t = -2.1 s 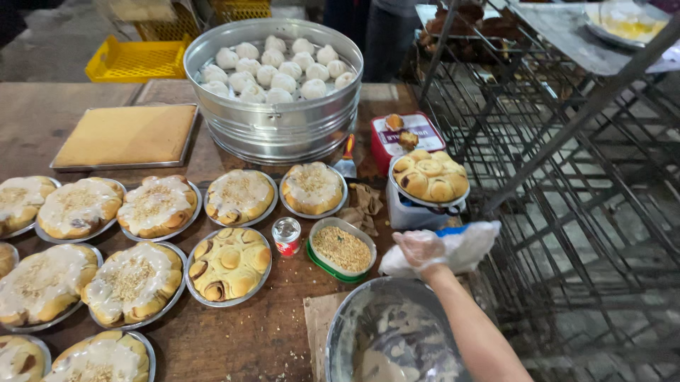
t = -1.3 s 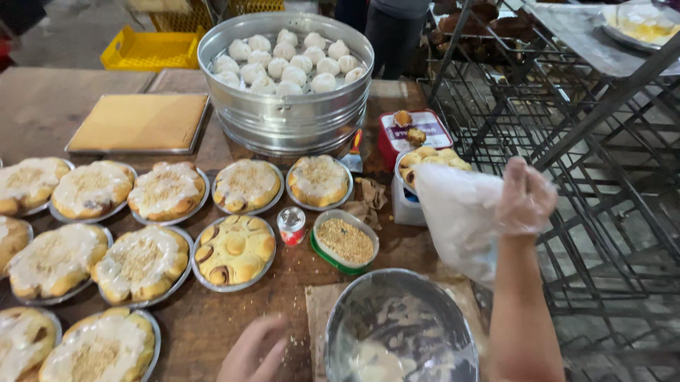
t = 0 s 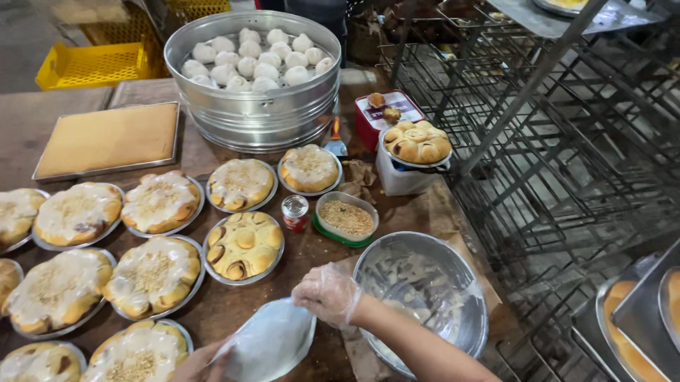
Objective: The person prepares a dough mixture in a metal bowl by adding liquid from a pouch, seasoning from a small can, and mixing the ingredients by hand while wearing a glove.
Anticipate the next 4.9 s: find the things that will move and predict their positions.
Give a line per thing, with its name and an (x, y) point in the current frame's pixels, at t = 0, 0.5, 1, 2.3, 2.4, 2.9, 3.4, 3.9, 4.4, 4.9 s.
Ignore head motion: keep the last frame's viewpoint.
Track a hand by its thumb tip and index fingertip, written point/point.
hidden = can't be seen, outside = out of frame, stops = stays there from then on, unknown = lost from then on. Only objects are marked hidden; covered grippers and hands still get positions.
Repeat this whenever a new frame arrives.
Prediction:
blue and white plastic pouch of powdered sugar: (268, 342) (275, 328) (284, 315) (293, 316) (294, 320) (296, 323) (281, 337) (283, 343) stops
red and black handled scissors: hidden (440, 154) (432, 168) (488, 132) (475, 139) (403, 235) (362, 270) (347, 275) (346, 276) (327, 284)
left hand: (229, 353)/(234, 340) (273, 317)/(270, 309) (266, 308)/(260, 303) (267, 315)/(260, 310) (269, 317)/(261, 314) (288, 310)/(282, 296) (301, 288)/(300, 285) (304, 286)/(302, 286) (311, 283)/(306, 282) (295, 297)/(290, 293)
right hand: (299, 305)/(298, 302) (418, 180)/(418, 178) (436, 168)/(433, 168) (477, 154)/(486, 129) (473, 164)/(469, 140) (409, 255)/(388, 221) (381, 284)/(357, 255) (363, 290)/(345, 266) (358, 292)/(343, 265) (349, 292)/(328, 271)

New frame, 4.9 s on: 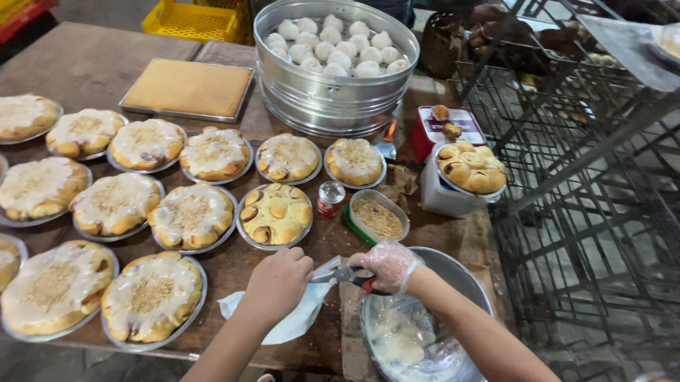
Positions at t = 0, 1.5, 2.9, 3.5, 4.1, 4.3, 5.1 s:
blue and white plastic pouch of powdered sugar: (292, 316) (293, 309) (288, 311) (302, 299) (278, 319) (276, 326) (288, 293)
red and black handled scissors: (346, 275) (344, 280) (328, 279) (332, 278) (517, 230) (514, 217) (515, 200)
left hand: (314, 277)/(311, 272) (303, 278)/(304, 273) (290, 283)/(292, 278) (295, 268)/(296, 260) (210, 299)/(205, 301) (214, 293)/(209, 295) (198, 318)/(189, 317)
right hand: (364, 291)/(350, 264) (353, 293)/(337, 264) (333, 306)/(328, 267) (336, 304)/(334, 264) (512, 240)/(523, 236) (511, 229)/(524, 226) (513, 191)/(516, 193)

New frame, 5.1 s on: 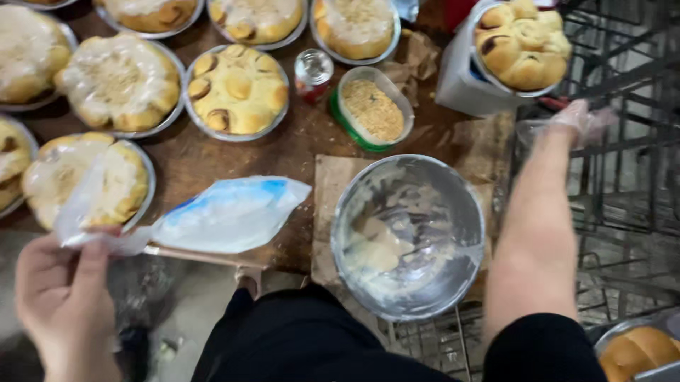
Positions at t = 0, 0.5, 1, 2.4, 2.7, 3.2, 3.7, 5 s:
blue and white plastic pouch of powdered sugar: (232, 214) (216, 216) (222, 216) (223, 210) (235, 214) (267, 218) (358, 242) (428, 221)
red and black handled scissors: (552, 103) (547, 94) (552, 103) hidden hidden hidden hidden (581, 100)
left hand: (94, 252)/(82, 249) (81, 254)/(69, 244) (105, 234)/(95, 227) (199, 228)/(199, 184) (200, 243)/(197, 204) (233, 272)/(216, 205) (302, 275)/(304, 232) (476, 284)/(479, 227)
right hand: (557, 90)/(559, 93) (606, 80)/(573, 80) (522, 105)/(532, 90) (124, 268)/(128, 233) (151, 245)/(156, 236) (226, 224)/(221, 217) (489, 231)/(495, 242) (448, 227)/(450, 233)

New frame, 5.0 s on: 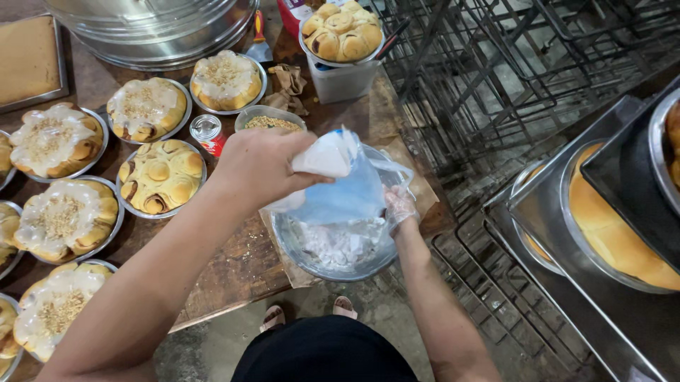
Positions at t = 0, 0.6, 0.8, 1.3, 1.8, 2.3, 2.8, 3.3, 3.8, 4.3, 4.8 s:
blue and white plastic pouch of powdered sugar: (335, 183) (333, 186) (333, 183) (343, 166) (345, 169) (333, 158) (209, 215) (213, 256) (222, 248) (209, 256) (196, 248)
left hand: (330, 184)/(310, 147) (332, 163)/(303, 153) (342, 160)/(308, 144) (282, 173)/(273, 125) (238, 158)/(235, 145) (208, 161)/(207, 149) (64, 296)/(65, 287) (135, 299)/(140, 287) (211, 299)/(200, 258) (254, 283)/(250, 238) (238, 225)/(221, 190)
right hand: (382, 188)/(387, 192) (380, 188)/(383, 195) (381, 189)/(384, 194) (393, 189)/(388, 190) (391, 188)/(391, 187) (401, 174)/(396, 176) (314, 152)/(323, 160) (267, 220)/(268, 215) (272, 271)/(267, 253) (303, 229)/(302, 198) (339, 223)/(351, 199)

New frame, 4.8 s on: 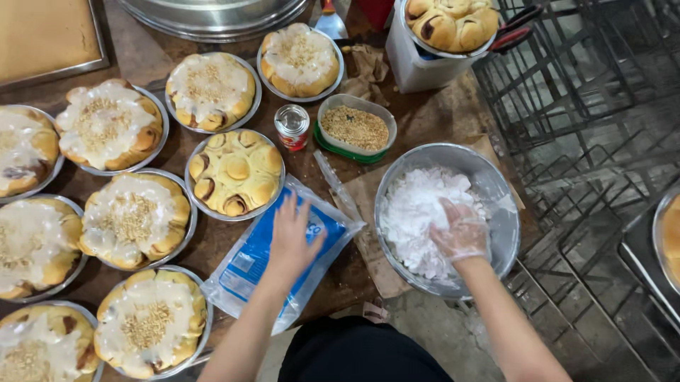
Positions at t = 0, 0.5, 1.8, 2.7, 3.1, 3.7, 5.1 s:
small red milk can: (292, 126) (280, 124) (416, 250) (434, 221) (439, 223) (443, 221) (433, 219)
metal mixing bowl: (446, 220) (446, 220) (459, 230) (469, 234) stops
left hand: (325, 234)/(306, 196) (297, 143)/(267, 109) (412, 264)/(398, 225) (423, 239)/(430, 197) (425, 239)/(437, 197) (427, 226)/(448, 196) (434, 219)/(454, 196)
right hand: (430, 228)/(442, 203) (447, 217)/(453, 213) (471, 219)/(462, 205) (478, 201)/(463, 206) (460, 213)/(461, 204) (477, 214)/(466, 205) (460, 219)/(458, 207)

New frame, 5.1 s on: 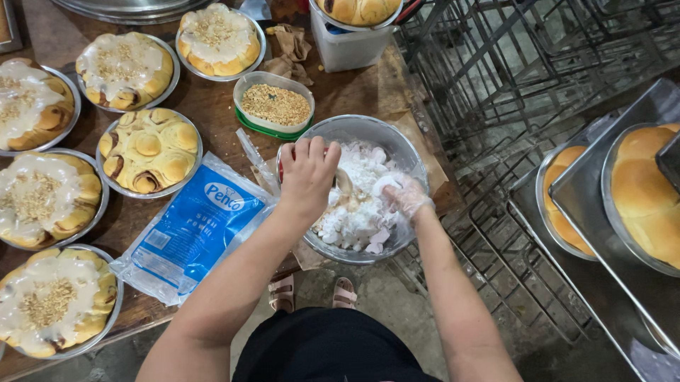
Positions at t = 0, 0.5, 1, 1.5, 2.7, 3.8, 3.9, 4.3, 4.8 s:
small red milk can: (308, 168) (312, 166) (313, 167) (317, 165) (298, 164) (330, 158) (336, 158) (340, 162) (249, 140)
left hand: (323, 174)/(334, 148) (323, 174)/(336, 148) (325, 175)/(338, 148) (330, 173)/(342, 150) (316, 185)/(288, 143) (335, 166)/(349, 151) (341, 165)/(354, 152) (340, 177)/(351, 141) (271, 155)/(239, 125)
right hand: (384, 190)/(385, 180) (384, 174)/(387, 178) (383, 173)/(388, 179) (387, 189)/(386, 186) (393, 186)/(393, 186) (413, 192)/(408, 185) (421, 192)/(413, 187) (424, 198)/(415, 192) (354, 199)/(365, 185)

